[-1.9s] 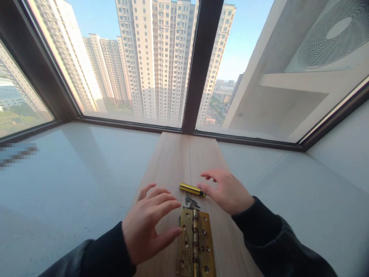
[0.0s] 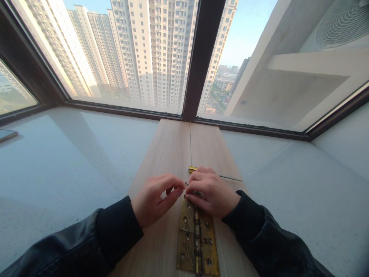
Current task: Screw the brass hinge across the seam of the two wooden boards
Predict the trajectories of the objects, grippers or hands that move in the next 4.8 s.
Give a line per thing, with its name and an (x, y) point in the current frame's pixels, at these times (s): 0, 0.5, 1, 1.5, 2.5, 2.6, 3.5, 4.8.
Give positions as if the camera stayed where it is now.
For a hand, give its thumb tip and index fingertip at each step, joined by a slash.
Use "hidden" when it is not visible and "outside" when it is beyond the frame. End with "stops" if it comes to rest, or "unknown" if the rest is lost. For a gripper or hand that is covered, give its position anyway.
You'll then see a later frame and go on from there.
yellow and black screwdriver: (213, 174) (213, 174) (213, 174) (213, 174) (213, 174) (213, 174) (213, 174) (223, 162)
metal screw: (187, 231) (187, 250) hidden hidden (186, 201) (187, 202) hidden (187, 203)
metal screw: hidden hidden (195, 184) (208, 207) hidden hidden hidden (206, 207)
left hand: (181, 191)/(183, 194) (189, 267)/(183, 251) (177, 248)/(176, 246) (169, 220)/(168, 215) (185, 202)/(185, 203) (184, 202)/(185, 204) (188, 202)/(189, 210) (187, 204)/(192, 196)
right hand: (186, 196)/(188, 189) (189, 185)/(189, 180) (196, 183)/(196, 180) (202, 204)/(208, 202) (210, 210)/(215, 209) (210, 210)/(215, 209) (205, 209)/(211, 207) (218, 160)/(218, 154)

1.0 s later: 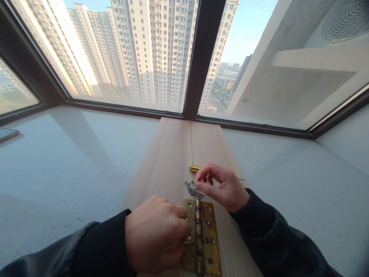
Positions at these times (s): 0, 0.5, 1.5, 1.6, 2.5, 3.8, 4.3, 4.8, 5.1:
yellow and black screwdriver: (199, 169) (199, 169) (199, 169) (199, 169) (199, 169) (226, 161) (236, 158) (217, 187) (210, 191)
metal screw: hidden hidden (188, 200) (189, 201) hidden (189, 202) (190, 201) (187, 190) (186, 185)
metal screw: (197, 183) (210, 206) hidden hidden hidden (208, 206) stops
left hand: (179, 247)/(178, 245) (171, 219)/(170, 214) (187, 201)/(187, 202) (186, 201)/(187, 203) (190, 201)/(190, 209) (189, 203)/(194, 195) (189, 202)/(186, 200) (189, 196)/(193, 200) (183, 184)/(183, 184)
right hand: (198, 182)/(198, 179) (204, 202)/(210, 201) (212, 209)/(218, 208) (212, 209)/(217, 208) (207, 208)/(213, 206) (220, 158)/(220, 152) (257, 126)/(237, 151) (208, 195)/(217, 193) (202, 199)/(213, 199)

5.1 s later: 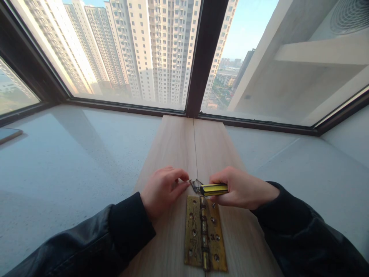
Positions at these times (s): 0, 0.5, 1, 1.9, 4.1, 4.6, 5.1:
brass hinge: (205, 231) (204, 231) (204, 231) (192, 195) (194, 217) (194, 215) (196, 215)
yellow and black screwdriver: (216, 189) (221, 169) (219, 167) (224, 169) stops
left hand: (188, 183)/(187, 183) (197, 274)/(197, 204) outside/(199, 201) (170, 205)/(181, 196) unknown
right hand: (207, 197)/(218, 197) (208, 173)/(210, 169) (207, 166)/(208, 161) (209, 177)/(213, 177) (221, 238)/(206, 227) (217, 244)/(209, 225) (211, 228)/(211, 222)

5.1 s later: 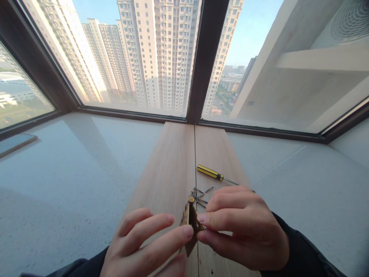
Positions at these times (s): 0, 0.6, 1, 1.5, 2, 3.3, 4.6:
brass hinge: (190, 223) (183, 215) (193, 234) (197, 247) (200, 244) stops
yellow and black screwdriver: (220, 177) (220, 177) (220, 177) (220, 177) (220, 177) (220, 177) (215, 191)
left hand: (169, 246)/(173, 259) (157, 202)/(154, 201) (179, 203)/(157, 203) (181, 203)/(175, 203) outside/(186, 226) outside/(186, 222) (173, 272)/(187, 223)
right hand: (202, 237)/(201, 231) (206, 209)/(207, 215) (215, 214)/(224, 228) (211, 210)/(215, 220) (213, 207)/(219, 217) (221, 219)/(219, 232) (201, 193)/(204, 190)

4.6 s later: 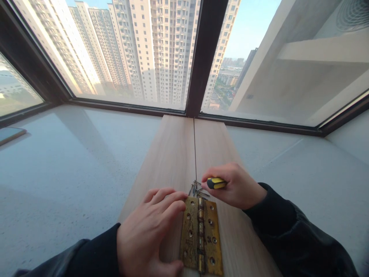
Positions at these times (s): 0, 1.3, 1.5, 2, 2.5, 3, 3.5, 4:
yellow and black screwdriver: (218, 183) (216, 185) (217, 184) (217, 191) (214, 192) (213, 195) (209, 197) (208, 202)
left hand: (175, 262)/(188, 216) (182, 269)/(190, 212) (179, 270)/(190, 213) (175, 268)/(190, 214) (176, 268)/(191, 213) (177, 269)/(191, 211) stops
right hand: (202, 186)/(206, 182) (204, 191)/(205, 190) (207, 189)/(204, 188) (207, 195)/(201, 193) (204, 197)/(198, 195) (203, 200)/(197, 198) (201, 201)/(195, 200) (202, 205)/(192, 204)

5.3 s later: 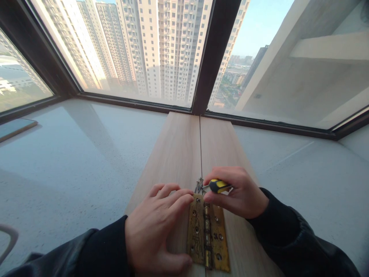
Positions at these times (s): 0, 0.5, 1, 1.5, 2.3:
yellow and black screwdriver: (222, 186) (238, 175) (237, 174) (235, 174) (229, 181)
left hand: (187, 266)/(198, 205) (177, 202)/(160, 217) (176, 204)/(156, 221) stops

